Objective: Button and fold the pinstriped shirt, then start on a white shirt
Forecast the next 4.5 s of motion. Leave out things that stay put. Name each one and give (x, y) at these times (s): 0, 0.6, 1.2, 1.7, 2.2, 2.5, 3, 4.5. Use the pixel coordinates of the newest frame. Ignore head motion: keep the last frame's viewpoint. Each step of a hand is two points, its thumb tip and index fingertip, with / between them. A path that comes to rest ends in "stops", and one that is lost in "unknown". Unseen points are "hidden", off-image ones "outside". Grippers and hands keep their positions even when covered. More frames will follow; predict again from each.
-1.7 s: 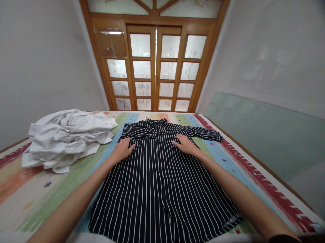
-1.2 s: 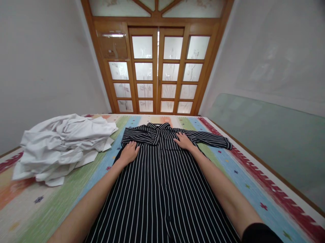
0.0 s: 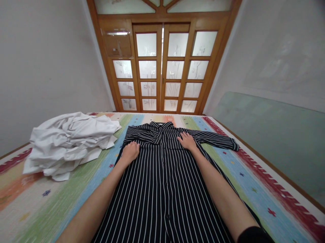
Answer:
black pinstriped shirt: (162, 170) (162, 169) (162, 166) (162, 161) stops
left hand: (138, 145)/(136, 147) (141, 141)/(138, 139) (147, 144)/(144, 145) (136, 125)/(137, 127) (138, 126)/(138, 127) (137, 122)/(138, 123) (141, 122)/(142, 121) (163, 138)/(161, 135)

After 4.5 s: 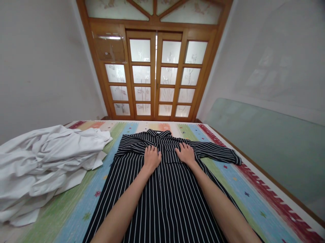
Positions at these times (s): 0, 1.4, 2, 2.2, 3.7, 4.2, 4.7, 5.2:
left hand: (160, 152)/(157, 147) (158, 156)/(157, 153) (156, 153)/(157, 153) (152, 150)/(152, 149) (157, 163)/(152, 155) (155, 161)/(155, 158) (158, 163)/(158, 152) (154, 161)/(151, 152)
right hand: (177, 149)/(180, 144) (162, 143)/(160, 140) (158, 140)/(155, 138) (159, 141)/(157, 139) (222, 141)/(227, 138) (167, 152)/(163, 150) (164, 153)/(162, 150) (167, 153)/(171, 146)

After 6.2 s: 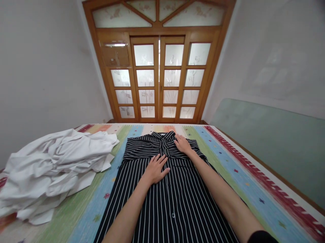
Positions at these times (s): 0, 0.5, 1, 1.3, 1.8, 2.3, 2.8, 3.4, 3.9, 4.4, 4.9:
black pinstriped shirt: (167, 180) (167, 180) (167, 181) (167, 181) (167, 180) (167, 180) (168, 181) (169, 184) (168, 186) (168, 188) (168, 186)
left hand: (170, 169)/(169, 158) (170, 169)/(168, 158) (170, 169)/(168, 158) (170, 169)/(168, 158) (170, 168)/(168, 158) (170, 169)/(168, 158) (170, 169)/(168, 155) (169, 168)/(167, 157) (167, 167)/(166, 158) (162, 167)/(163, 159) (164, 168)/(163, 160)
right hand: (175, 140)/(175, 136) (174, 140)/(175, 140) (173, 141)/(174, 142) (171, 139)/(174, 140) (179, 135)/(181, 138) (182, 139)/(181, 135) (190, 138)/(193, 136) (196, 145)/(194, 142) (195, 158)/(197, 150) (200, 167)/(201, 163) (197, 151)/(194, 151)

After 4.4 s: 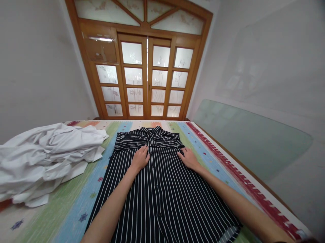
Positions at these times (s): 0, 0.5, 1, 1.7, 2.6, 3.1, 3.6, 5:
black pinstriped shirt: (154, 171) (154, 170) (154, 170) (153, 170) (154, 178) (154, 178) (155, 180) (152, 178)
left hand: (149, 154)/(149, 148) (150, 155)/(149, 149) (150, 155)/(149, 149) (150, 155)/(149, 149) (152, 183)/(152, 169) (106, 195)/(100, 183) (107, 201)/(105, 207) (101, 183)/(98, 181)
right hand: (178, 152)/(180, 150) (177, 142)/(175, 142) (177, 142)/(178, 141) (171, 143)/(172, 139) (173, 191)/(167, 175) (211, 191)/(210, 179) (209, 193)/(202, 177) (203, 171)/(203, 169)

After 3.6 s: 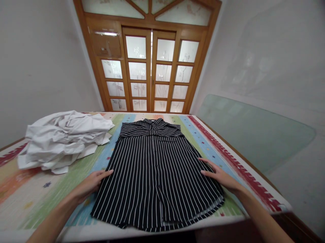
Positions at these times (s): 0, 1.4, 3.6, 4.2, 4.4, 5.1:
black pinstriped shirt: (155, 161) (153, 159) (152, 164) (152, 164) (152, 164) (151, 153)
left hand: (115, 171)/(113, 177) (110, 157)/(107, 157) (106, 163)/(99, 165) (108, 167)/(99, 172) (106, 165)/(104, 161) (114, 140)/(116, 134)
right hand: (202, 171)/(198, 159) (199, 154)/(199, 153) (197, 160)/(199, 151) (200, 166)/(197, 155) (202, 163)/(196, 152) (190, 136)/(189, 132)

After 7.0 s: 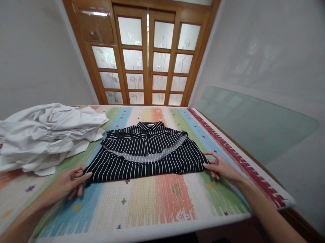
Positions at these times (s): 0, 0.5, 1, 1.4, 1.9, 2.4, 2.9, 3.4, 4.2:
left hand: (95, 174)/(89, 174) (93, 179)/(85, 182) (91, 185)/(80, 191) (102, 171)/(99, 173) (119, 169)/(122, 161) (120, 162)/(123, 147) (121, 143)/(125, 129) (125, 141)/(125, 139) (126, 126)/(122, 132)
right hand: (204, 163)/(203, 156) (204, 167)/(204, 156) (207, 168)/(205, 160) (196, 157)/(194, 157) (177, 160)/(170, 152) (176, 151)/(174, 136) (176, 138)/(177, 124) (173, 134)/(170, 128) (172, 126)/(173, 129)

